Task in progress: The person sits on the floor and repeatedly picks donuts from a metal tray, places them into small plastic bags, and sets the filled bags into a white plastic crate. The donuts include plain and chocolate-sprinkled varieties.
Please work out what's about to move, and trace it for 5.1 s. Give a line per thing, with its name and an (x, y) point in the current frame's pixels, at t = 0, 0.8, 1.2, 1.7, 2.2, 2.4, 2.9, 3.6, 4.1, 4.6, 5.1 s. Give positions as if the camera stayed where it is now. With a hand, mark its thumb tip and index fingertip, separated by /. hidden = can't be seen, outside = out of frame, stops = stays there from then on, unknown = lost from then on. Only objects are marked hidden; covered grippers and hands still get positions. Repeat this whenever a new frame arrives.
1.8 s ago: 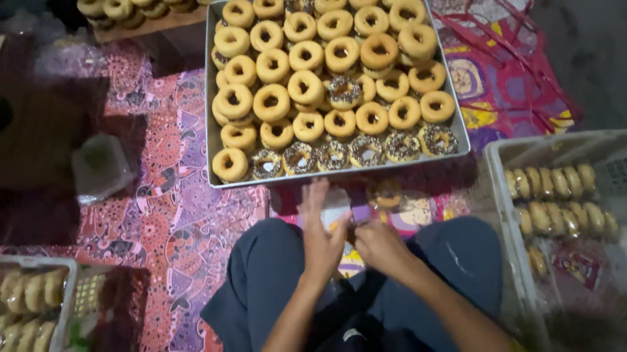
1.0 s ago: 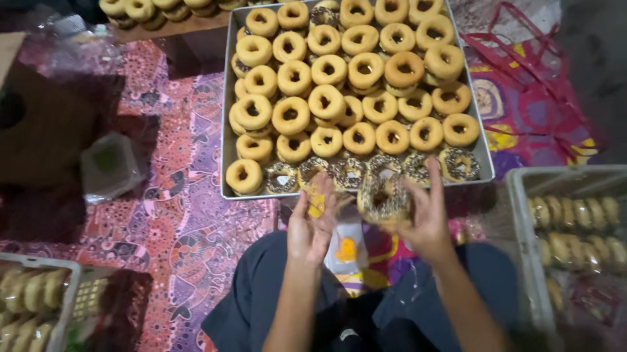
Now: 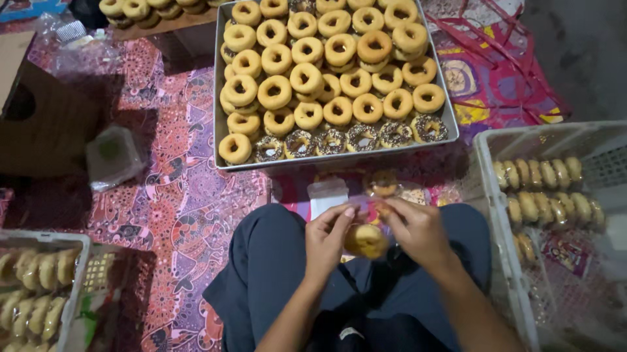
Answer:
chocolate-sprinkled donut: (367, 241) (354, 279) (271, 236) (364, 187) (392, 211) (555, 249) (557, 260) (564, 239) stops
clear plastic bag with yellow logo: (366, 229) (354, 277) (273, 239) (364, 188) (390, 212) (551, 252) (556, 260) hidden hidden hidden hidden
stack of bagged donuts: (383, 184) (383, 184) (383, 184) (387, 201) (391, 223) (530, 265) (526, 263) (543, 240) stops
chocolate-sprinkled donut: (306, 78) (306, 78) (306, 78) (306, 78) (306, 78) (306, 78) (306, 78) (306, 78) (306, 78) (306, 78) (304, 62)
clear plastic bag with yellow logo: hidden hidden hidden hidden hidden hidden hidden hidden (326, 203) (313, 209) (270, 181)
left hand: (352, 213)/(354, 205) (355, 266)/(365, 265) (262, 262)/(264, 259) (350, 198)/(343, 190) (345, 238)/(343, 225) (345, 301)/(341, 295) (373, 317)/(370, 306) (342, 311)/(344, 301) (326, 234)/(314, 205) (285, 198)/(285, 195) (254, 177)/(274, 167)
right hand: (383, 207)/(379, 192) (352, 290)/(347, 277) (301, 244)/(298, 241) (370, 193)/(374, 193) (404, 213)/(408, 190) (535, 275)/(571, 242) (544, 250)/(574, 246) (419, 221)/(419, 218) (317, 210)/(320, 206) (324, 241)/(309, 214) (300, 77)/(304, 69)

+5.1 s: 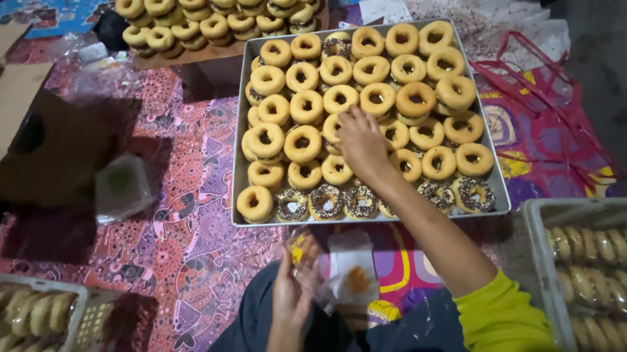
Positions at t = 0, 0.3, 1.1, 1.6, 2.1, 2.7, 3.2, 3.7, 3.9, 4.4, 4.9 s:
chocolate-sprinkled donut: (339, 129) (382, 246) (414, 325) outside outside outside outside (300, 339) (300, 338) (410, 250) (410, 250)
clear plastic bag with yellow logo: (299, 254) (324, 236) (406, 301) outside outside outside outside (300, 340) (300, 339) (410, 250) (410, 250)
left hand: (282, 250)/(303, 239) (300, 234)/(322, 223) (407, 320)/(403, 294) outside/(424, 351) outside outside outside/(405, 349) outside outside/(290, 347) (355, 292)/(343, 255) (343, 274)/(318, 247)
right hand: (335, 147)/(339, 138) (406, 239)/(387, 229) (432, 346)/(434, 333) outside outside outside/(451, 347) outside (325, 330)/(323, 325) (324, 332)/(326, 322) (375, 257)/(379, 257) (347, 275)/(346, 253)

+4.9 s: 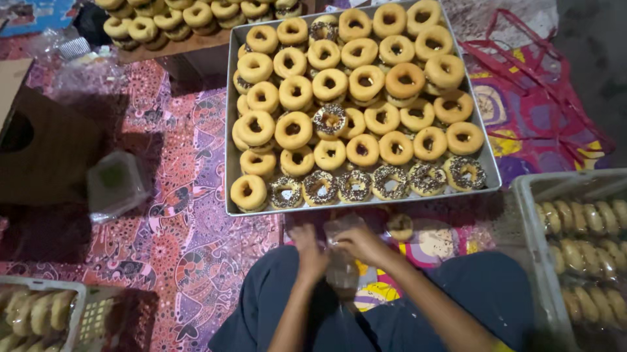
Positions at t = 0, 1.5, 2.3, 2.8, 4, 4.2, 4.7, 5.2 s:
chocolate-sprinkled donut: (330, 120) (416, 287) (402, 325) outside (295, 308) (345, 275) (409, 227) (409, 227)
clear plastic bag with yellow logo: (342, 256) (377, 259) (395, 312) outside (295, 308) (345, 274) (409, 227) (409, 227)
clear plastic bag with yellow logo: hidden hidden hidden hidden hidden hidden (342, 238) (326, 251)
left hand: (333, 253)/(308, 227) (383, 277)/(384, 249) (395, 308)/(363, 271) outside (286, 330)/(282, 318) (316, 331)/(305, 303) (337, 264)/(329, 231) (304, 245)/(312, 235)
right hand: (336, 252)/(335, 232) (410, 317)/(475, 264) (415, 320)/(413, 305) (435, 342)/(440, 336) (318, 305)/(319, 298) (357, 276)/(357, 261) (339, 245)/(336, 239) (338, 287)/(324, 266)

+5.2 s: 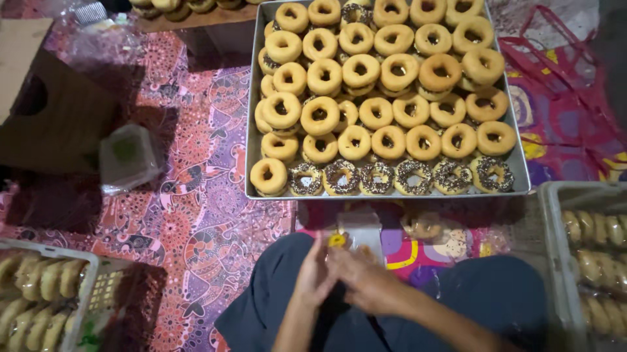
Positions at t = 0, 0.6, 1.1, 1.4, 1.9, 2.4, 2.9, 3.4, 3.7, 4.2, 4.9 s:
chocolate-sprinkled donut: (422, 225) (422, 225) (422, 225) (422, 225) (422, 225) (422, 225) (422, 225) (422, 225) (422, 225) (408, 233) outside
clear plastic bag with yellow logo: (422, 225) (422, 225) (422, 225) (422, 225) (422, 225) (422, 225) (422, 225) (422, 225) (422, 225) (408, 233) outside
chocolate-sprinkled donut: (319, 114) (356, 181) (401, 290) (423, 271) outside outside outside (300, 304) (344, 303) (414, 226) outside
clear plastic bag with yellow logo: (339, 244) (294, 224) (391, 256) (411, 257) (413, 332) outside outside (300, 301) (342, 300) (411, 224) outside
left hand: (317, 237)/(325, 228) (284, 218)/(297, 207) (388, 252)/(396, 234) (419, 265)/(424, 252) (404, 309)/(412, 306) outside outside/(398, 348) (284, 316)/(283, 312) (324, 312)/(323, 302) (404, 227)/(385, 219) (346, 282)/(342, 252)
right hand: (350, 281)/(337, 259) (361, 193)/(357, 175) (423, 289)/(405, 256) (431, 305)/(463, 263) (448, 323)/(437, 307) (499, 304)/(505, 284) outside (321, 300)/(320, 298) (361, 299)/(355, 286) (413, 223)/(415, 228) outside

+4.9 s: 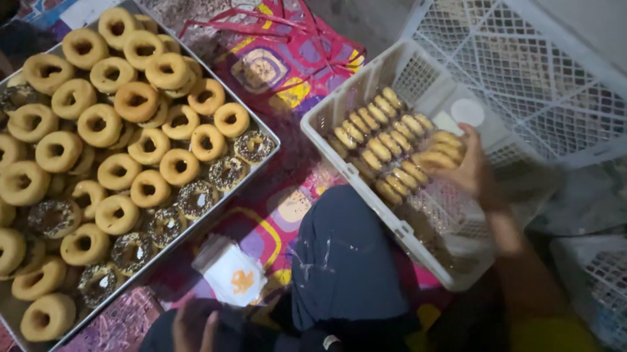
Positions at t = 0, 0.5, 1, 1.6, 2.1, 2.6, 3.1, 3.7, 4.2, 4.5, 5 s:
chocolate-sprinkled donut: (54, 217) (54, 217) (54, 217) (54, 217) (21, 222) (172, 302) (203, 292) (250, 312) outside outside outside
clear plastic bag with yellow logo: hidden hidden (224, 258) (217, 274) (112, 330) (144, 308) (195, 283) (244, 306) outside outside outside
left hand: (216, 310)/(191, 291) (203, 337)/(167, 325) (240, 278)/(204, 264) (194, 288)/(164, 290) (78, 351)/(83, 321) (112, 333)/(124, 301) (194, 290)/(194, 274) (226, 311)/(235, 297) outside outside outside
right hand: (426, 174)/(456, 127) (422, 144)/(437, 127) (222, 259)/(213, 255) (210, 279)/(201, 273) (29, 249)/outside (181, 327)/(154, 263) (218, 330)/(195, 291) (242, 297)/(230, 294) (295, 262)/(274, 237) outside (216, 349)/(215, 345)

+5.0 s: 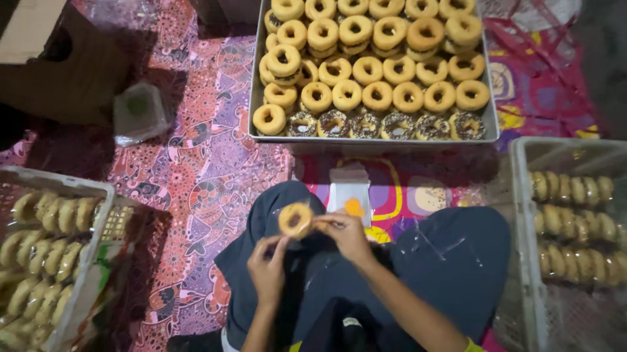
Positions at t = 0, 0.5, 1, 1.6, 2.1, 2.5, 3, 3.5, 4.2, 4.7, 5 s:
chocolate-sprinkled donut: (296, 220) (357, 181) (389, 172) stops
clear plastic bag with yellow logo: (296, 221) (357, 181) (389, 172) stops
chocolate-sprinkled donut: (471, 95) (471, 95) (471, 95) (471, 95) (467, 93) (389, 220) (388, 230) (389, 225) (402, 224) (391, 263) hidden
clear plastic bag with yellow logo: hidden hidden (337, 195) (340, 181) (336, 172) (354, 166) (352, 172) (378, 195) (403, 222) (402, 257) hidden
left hand: (286, 241)/(285, 240) (329, 217)/(321, 194) (337, 201)/(326, 170) (318, 167)/(332, 169) (314, 154)/(329, 151) (328, 154)/(344, 148) (326, 162)/(340, 158) (358, 176)/(368, 167) (394, 221)/(399, 213) (385, 252)/(392, 248) (390, 276)/(397, 279)
right hand: (322, 225)/(320, 223) (364, 183)/(366, 175) (330, 178)/(335, 177) (367, 201)/(356, 186) (468, 99)/(471, 92) (417, 212)/(386, 201) (420, 235)/(387, 210) (422, 230)/(405, 203) (421, 216)/(418, 205) (437, 224)/(444, 221) (392, 292)/(378, 252)

